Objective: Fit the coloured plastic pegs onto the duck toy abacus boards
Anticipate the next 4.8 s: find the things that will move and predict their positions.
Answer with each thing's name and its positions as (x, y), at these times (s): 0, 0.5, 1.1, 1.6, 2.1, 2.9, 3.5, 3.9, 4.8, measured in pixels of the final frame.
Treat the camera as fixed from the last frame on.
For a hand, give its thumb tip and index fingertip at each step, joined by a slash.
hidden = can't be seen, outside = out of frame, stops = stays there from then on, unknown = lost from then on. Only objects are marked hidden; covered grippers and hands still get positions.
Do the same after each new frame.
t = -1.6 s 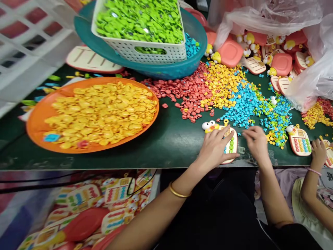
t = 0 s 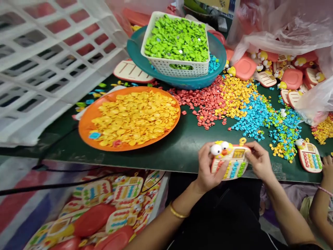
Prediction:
duck toy abacus board: (296, 99) (295, 97) (220, 159) (222, 158) (222, 157) (225, 158) (223, 161) (225, 156) (225, 162)
right hand: (244, 153)/(240, 151) (289, 97)/(293, 96) (225, 132)/(224, 131) (239, 142)/(236, 144) (237, 148)/(232, 149) (238, 141)/(237, 142) (215, 125)/(211, 127) (241, 146)/(234, 144) (230, 142)/(229, 141)

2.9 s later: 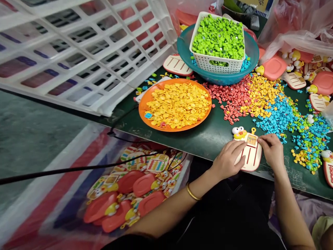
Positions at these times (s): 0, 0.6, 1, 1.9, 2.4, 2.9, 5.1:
duck toy abacus board: (249, 151) (247, 156) (248, 149) (248, 158) (245, 158) (246, 155) (255, 167)
left hand: (244, 157)/(248, 145) (248, 159)/(247, 147) (245, 155)/(244, 145) (247, 156)/(242, 151) (246, 157)/(250, 144) (246, 157)/(246, 146) (247, 159)/(255, 148)
right hand: (260, 138)/(258, 139) (239, 120)/(235, 120) (262, 144)/(256, 140) (253, 138)/(252, 137) (239, 120)/(236, 122) (239, 120)/(237, 122) unknown

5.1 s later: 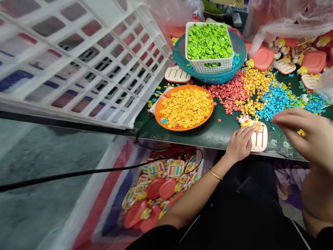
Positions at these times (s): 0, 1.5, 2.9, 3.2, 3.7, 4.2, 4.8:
left hand: (252, 139)/(257, 129) (253, 142)/(254, 134) (256, 147)/(254, 132) (252, 143)/(254, 130) (256, 140)/(253, 138) (257, 142)/(253, 137) (257, 141)/(254, 131)

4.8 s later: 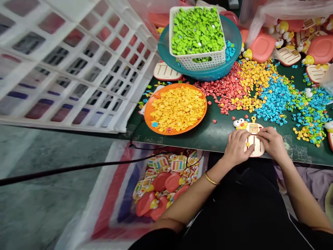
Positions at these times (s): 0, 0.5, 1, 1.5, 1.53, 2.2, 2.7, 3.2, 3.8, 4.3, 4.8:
left hand: (254, 145)/(251, 134) (253, 145)/(254, 134) (254, 145)/(248, 138) (254, 145)/(255, 135) (254, 145)/(254, 135) (254, 146)/(254, 134) (253, 145)/(259, 137) (254, 146)/(256, 136) (258, 150)/(265, 141) (258, 149)/(258, 135) (258, 151)/(258, 138)
right hand: (257, 134)/(252, 135) (254, 111)/(252, 113) (258, 133)/(253, 135) (260, 122)/(259, 124) (260, 123)/(259, 124) (247, 119)/(246, 120) (262, 127)/(259, 127) (257, 114)/(253, 114) (261, 126)/(259, 127) (261, 135)/(255, 131) (257, 135)/(251, 135)

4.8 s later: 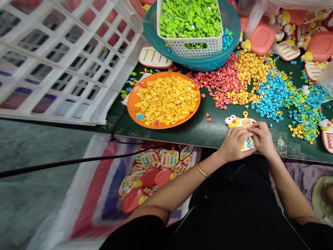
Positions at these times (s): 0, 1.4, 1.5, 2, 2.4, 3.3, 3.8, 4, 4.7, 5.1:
duck toy abacus board: (246, 135) (251, 135) (252, 134) (251, 134) (252, 133) (254, 135) stops
left hand: (254, 149)/(254, 136) (255, 148)/(257, 132) (257, 147)/(257, 131) (259, 149)/(257, 132) (257, 149)/(256, 132) (258, 145)/(258, 134) (263, 147)/(262, 131) (265, 148)/(266, 129) (264, 151)/(264, 133) (264, 151)/(265, 124)
right hand: (253, 132)/(248, 133) (280, 111)/(277, 111) (280, 110)/(277, 111) (261, 122)/(256, 118) (265, 124)/(271, 113) (292, 92)/(290, 88) (286, 115)/(283, 115) (278, 118)/(274, 118) (272, 118)/(268, 116) (270, 121)/(263, 120)

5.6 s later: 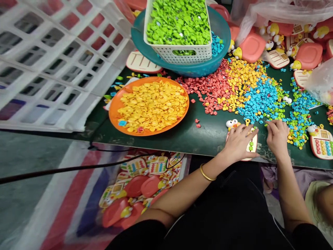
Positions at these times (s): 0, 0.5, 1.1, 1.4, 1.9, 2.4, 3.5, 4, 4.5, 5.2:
duck toy abacus board: (245, 142) (245, 142) (243, 143) (241, 144) (242, 144) (238, 146) (233, 155) hidden hidden hidden
duck toy abacus board: (277, 59) (277, 59) (277, 59) (277, 59) (277, 59) (277, 59) (277, 59) (270, 59) (250, 119) (215, 160)
left hand: (258, 156)/(258, 131) (258, 156)/(255, 139) (252, 161)/(254, 139) (250, 161)/(251, 141) (249, 159)/(248, 138) (230, 137)/(225, 123) (230, 155)/(217, 128) unknown
right hand: (267, 127)/(263, 123) (256, 131)/(251, 129) (282, 133)/(279, 133) (277, 132)/(275, 132) (271, 134)/(270, 135) (251, 135)/(248, 136) (247, 148)/(244, 141) (266, 56)/(272, 57) (261, 123)/(254, 110) (225, 124)/(220, 124)

